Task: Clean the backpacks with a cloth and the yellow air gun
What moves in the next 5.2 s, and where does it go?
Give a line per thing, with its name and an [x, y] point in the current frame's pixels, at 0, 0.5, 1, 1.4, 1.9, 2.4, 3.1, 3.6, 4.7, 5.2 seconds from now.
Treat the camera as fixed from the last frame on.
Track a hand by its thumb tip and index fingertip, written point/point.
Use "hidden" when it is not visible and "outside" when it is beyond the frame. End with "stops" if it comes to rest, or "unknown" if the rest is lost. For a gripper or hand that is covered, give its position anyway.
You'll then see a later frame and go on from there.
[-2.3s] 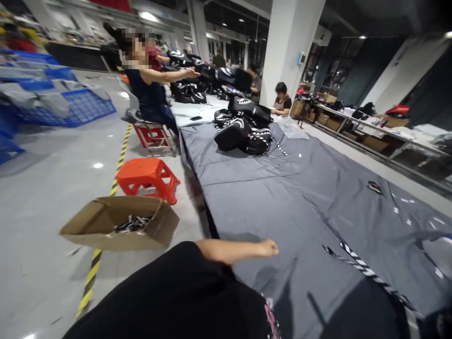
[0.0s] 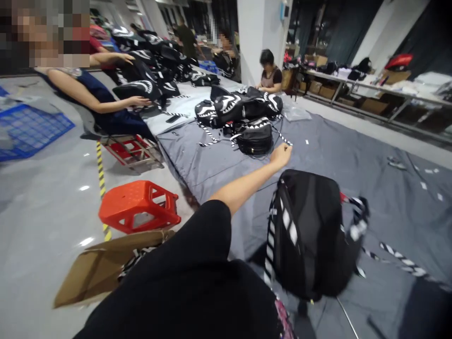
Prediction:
black shark-mouth backpack: [311, 234] [289, 206] [276, 206] [272, 206] [270, 200] [280, 203] [285, 203] [289, 206] [284, 204] [283, 205]
yellow air gun: hidden [354, 305] [307, 218] [299, 207] [307, 204] [324, 220] [351, 245] [295, 278] [294, 280] [260, 315]
left hand: [297, 150]/[298, 154] [286, 268]/[297, 254] [265, 218]/[266, 210] [252, 203]/[260, 215] [262, 196]/[263, 197] [284, 242]/[288, 227] [293, 246]/[296, 230] [262, 203]/[267, 212] [265, 201]/[276, 219] [270, 201]/[280, 217]

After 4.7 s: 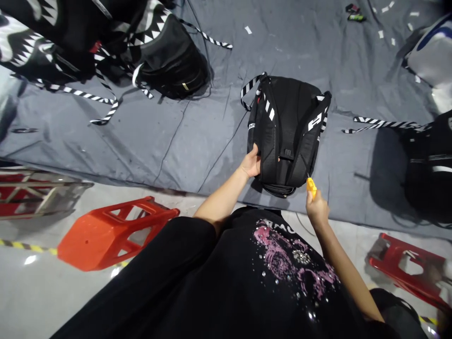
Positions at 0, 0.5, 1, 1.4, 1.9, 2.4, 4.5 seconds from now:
black shark-mouth backpack: [286, 134] [287, 135] [283, 137] [308, 130] [299, 144] [303, 148] [311, 151]
yellow air gun: [311, 187] [299, 221] [288, 212] [302, 201] [304, 218] [316, 239] [335, 195]
left hand: [255, 143]/[275, 153] [260, 140]/[278, 150] [278, 186]/[295, 174] [305, 160]/[304, 130] [279, 204]/[287, 185] [291, 140]/[287, 141] [337, 148]/[322, 156]
right hand: [309, 193]/[314, 194] [298, 227]/[298, 228] [287, 216]/[287, 216] [297, 208]/[297, 206] [302, 224]/[298, 223] [319, 245]/[311, 247] [323, 200]/[327, 200]

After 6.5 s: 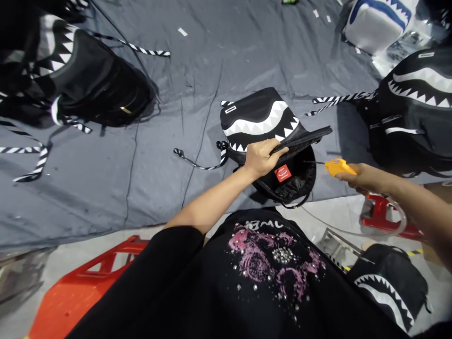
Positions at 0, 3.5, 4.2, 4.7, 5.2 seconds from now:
yellow air gun: [339, 168] hidden [275, 163] [265, 167] [255, 152]
black shark-mouth backpack: [95, 77] outside hidden [117, 168] [53, 162]
left hand: [288, 148]/[280, 152] [157, 111]/[154, 110] outside/[59, 93] [193, 167]/[171, 148] [211, 167]/[207, 149]

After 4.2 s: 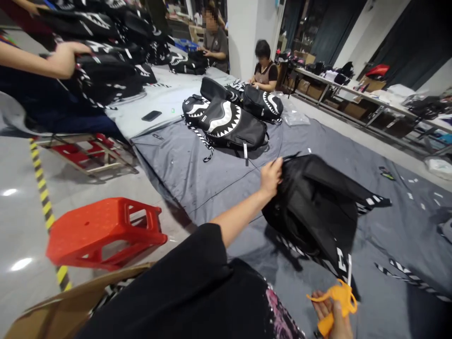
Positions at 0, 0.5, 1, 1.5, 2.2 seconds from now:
yellow air gun: [339, 299] [333, 296] [326, 268] [317, 267] [361, 265]
black shark-mouth backpack: [314, 212] [296, 240] [295, 241] [297, 238] [309, 236]
left hand: [285, 162]/[282, 177] [272, 231]/[272, 209] [279, 240]/[287, 227] [284, 228]/[285, 222] [289, 221]/[286, 213]
right hand: [335, 299]/[330, 292] [327, 306]/[323, 304] [327, 271]/[330, 275] [319, 271]/[321, 275] [350, 268]/[359, 276]

